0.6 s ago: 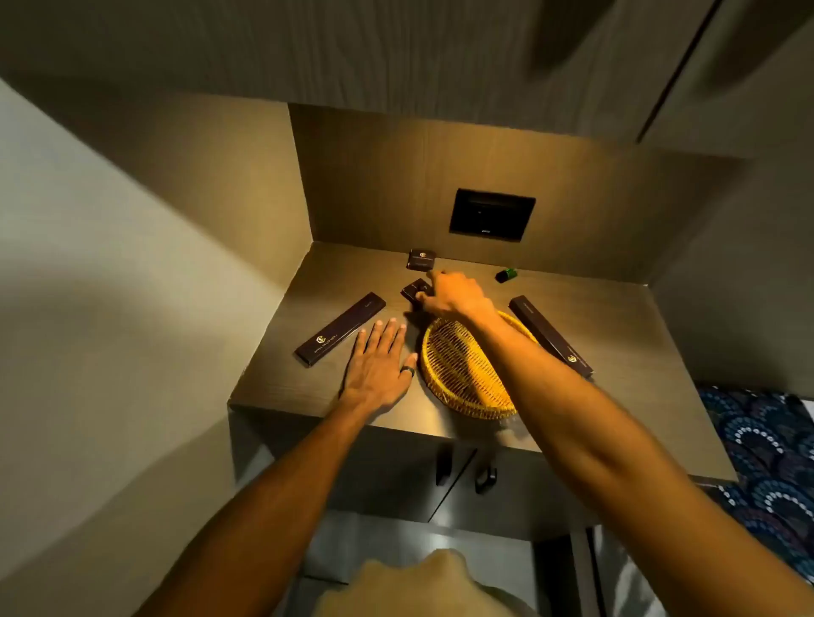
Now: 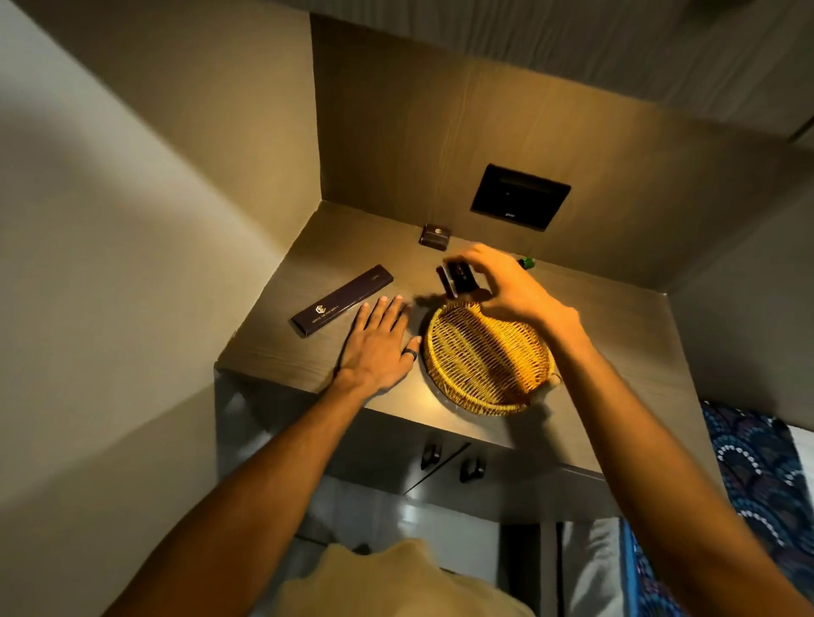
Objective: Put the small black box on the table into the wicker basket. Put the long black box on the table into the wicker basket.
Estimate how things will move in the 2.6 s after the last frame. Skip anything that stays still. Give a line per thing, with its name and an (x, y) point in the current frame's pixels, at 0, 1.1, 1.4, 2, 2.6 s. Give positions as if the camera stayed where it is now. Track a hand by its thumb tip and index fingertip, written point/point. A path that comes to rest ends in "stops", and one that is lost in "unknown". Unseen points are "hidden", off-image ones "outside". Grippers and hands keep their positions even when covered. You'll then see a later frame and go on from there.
small black box: (459, 277) (490, 472) stops
small black box: (435, 237) (435, 237) (445, 338) (437, 238) (467, 340)
left hand: (416, 338)/(405, 304) (435, 448)/(421, 411) (447, 446)/(433, 407) (404, 320)/(393, 288) (402, 343)/(389, 315)
right hand: (467, 301)/(450, 260) (439, 361)/(450, 331) (442, 360)/(453, 334) (446, 262)/(426, 227) (486, 356)/(453, 333)

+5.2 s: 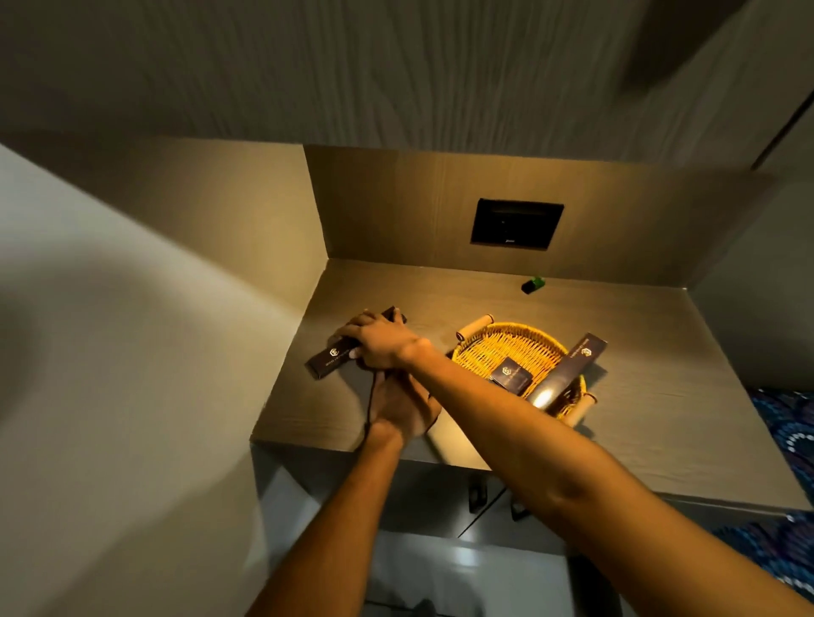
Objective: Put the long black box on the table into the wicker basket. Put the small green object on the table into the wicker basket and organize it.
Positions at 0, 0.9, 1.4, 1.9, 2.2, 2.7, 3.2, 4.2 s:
long black box: (354, 343) (455, 333) (467, 343) (481, 324) stops
small green bottle with black cap: (533, 285) (533, 285) (533, 285) (541, 273) (546, 265) (498, 314) (512, 339) (495, 328)
round wicker basket: (516, 375) (516, 375) (516, 375) (516, 375) (516, 375) (516, 375) (516, 375) (494, 362)
right hand: (360, 357)/(343, 336) (483, 347)/(454, 324) (487, 344)/(463, 317) (542, 328)/(520, 302) (544, 279)/(541, 266) (505, 320)/(488, 302) (522, 349)/(507, 314) (526, 348)/(527, 322)

